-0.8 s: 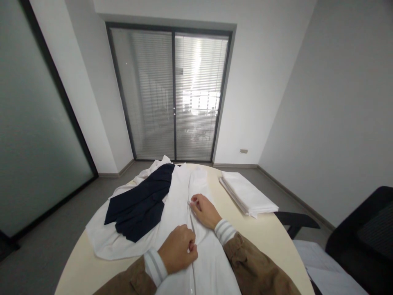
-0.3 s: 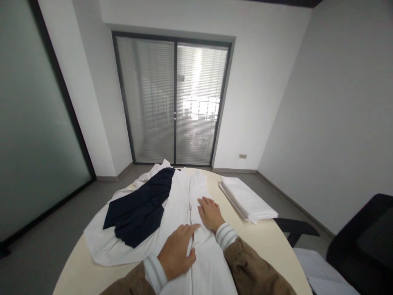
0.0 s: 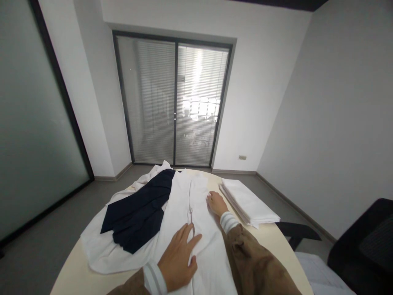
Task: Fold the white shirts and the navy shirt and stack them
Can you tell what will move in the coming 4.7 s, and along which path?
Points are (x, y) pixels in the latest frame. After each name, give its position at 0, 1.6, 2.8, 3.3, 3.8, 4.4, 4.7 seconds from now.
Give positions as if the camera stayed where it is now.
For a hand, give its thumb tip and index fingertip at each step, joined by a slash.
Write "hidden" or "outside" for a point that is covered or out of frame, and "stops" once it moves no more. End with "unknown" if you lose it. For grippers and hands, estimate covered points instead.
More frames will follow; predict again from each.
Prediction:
left hand: (189, 261)/(202, 238) (194, 265)/(199, 232) (189, 227)/(193, 222) (176, 210)/(176, 203) (179, 196)/(178, 192) (181, 192)/(180, 185) (179, 187)/(179, 183)

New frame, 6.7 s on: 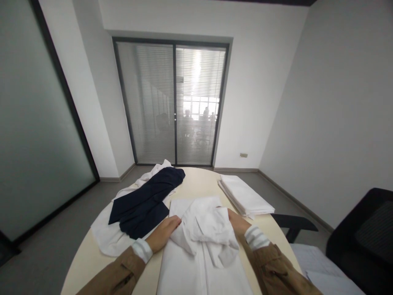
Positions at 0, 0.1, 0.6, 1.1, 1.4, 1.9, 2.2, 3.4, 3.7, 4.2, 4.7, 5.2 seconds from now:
white collared shirt: (201, 239) (200, 238) (199, 236) (198, 237) (198, 239) (197, 242) (197, 234) (198, 241) (198, 240) (198, 240) (200, 237) (200, 229)
left hand: (180, 216)/(182, 226) (181, 211)/(185, 216) (178, 214)/(183, 224) (175, 214)/(171, 205) (176, 218)/(172, 209) (178, 217)/(178, 222) (179, 209)/(179, 211) (178, 205)/(172, 194) (178, 201)/(176, 192) (178, 203)/(173, 189) (182, 215)/(179, 201) (179, 212)/(174, 199)
right hand: (216, 222)/(209, 216) (213, 221)/(207, 212) (211, 216)/(210, 199) (214, 210)/(213, 201) (216, 211)/(215, 200) (216, 211)/(213, 199) (215, 208)/(214, 197) (216, 200)/(217, 192) (216, 201)/(215, 195) (214, 203)/(214, 192) (215, 203)/(216, 191) (218, 211)/(224, 200)

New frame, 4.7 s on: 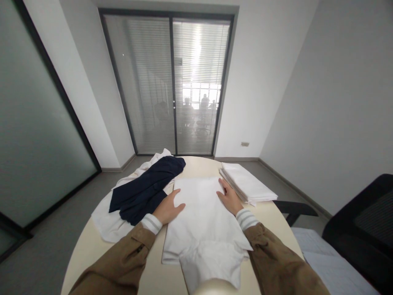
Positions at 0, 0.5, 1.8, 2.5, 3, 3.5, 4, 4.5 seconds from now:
white collared shirt: (202, 224) (201, 216) (200, 208) (198, 205) stops
left hand: (183, 203)/(180, 189) (180, 200)/(175, 187) (182, 214)/(179, 195) (184, 213)/(181, 196) (181, 205)/(177, 199) (173, 210)/(179, 206) (184, 221)/(187, 218) (186, 227)/(190, 228)
right hand: (217, 191)/(218, 179) (220, 199)/(226, 188) (219, 224)/(214, 199) (219, 217)/(215, 193) (217, 216)/(215, 194) (221, 210)/(219, 204) (213, 235)/(206, 213) (211, 236)/(201, 218)

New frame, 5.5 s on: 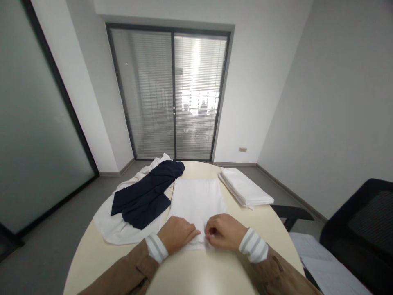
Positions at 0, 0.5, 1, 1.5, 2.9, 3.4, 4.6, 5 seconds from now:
white collared shirt: (197, 211) (197, 212) (198, 220) (199, 221) (197, 225) (197, 225) (197, 209) (197, 205)
left hand: (197, 235)/(191, 234) (203, 235)/(211, 219) (203, 253)/(217, 240) (205, 257)/(223, 250) (184, 202)/(184, 193) (181, 195)/(176, 183) (180, 199)/(180, 187) (180, 198)/(179, 189)
right hand: (210, 239)/(209, 238) (211, 229)/(216, 226) (222, 192)/(221, 183) (222, 189)/(218, 187) (203, 199)/(204, 189) (213, 193)/(215, 188) (217, 199)/(212, 186) (215, 199)/(211, 191)

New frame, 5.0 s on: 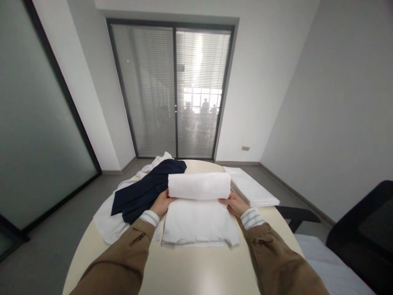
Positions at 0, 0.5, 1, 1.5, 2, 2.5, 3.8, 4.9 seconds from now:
left hand: (182, 198)/(181, 190) (182, 197)/(182, 188) (177, 194)/(171, 193) (176, 189)/(176, 186) (193, 214)/(195, 197) (195, 214)/(191, 197) (200, 206)/(195, 192) (182, 190)/(177, 184)
right hand: (218, 201)/(213, 192) (220, 195)/(216, 191) (222, 197)/(226, 198) (219, 197)/(225, 200) (221, 193)/(217, 190) (199, 209)/(198, 194) (208, 197)/(210, 190) (225, 191)/(223, 183)

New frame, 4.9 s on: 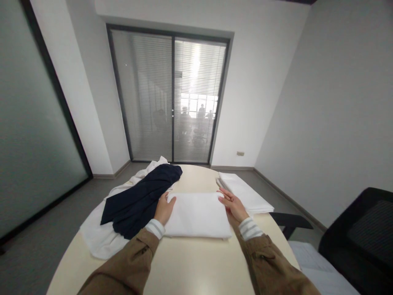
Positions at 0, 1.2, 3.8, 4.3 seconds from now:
white collared shirt: (196, 215) (196, 214) hidden (243, 188)
left hand: (177, 196)/(172, 190) (175, 193)/(175, 191) (185, 207)/(187, 205) (185, 211)/(189, 212)
right hand: (220, 197)/(219, 189) (219, 202)/(214, 198) unknown

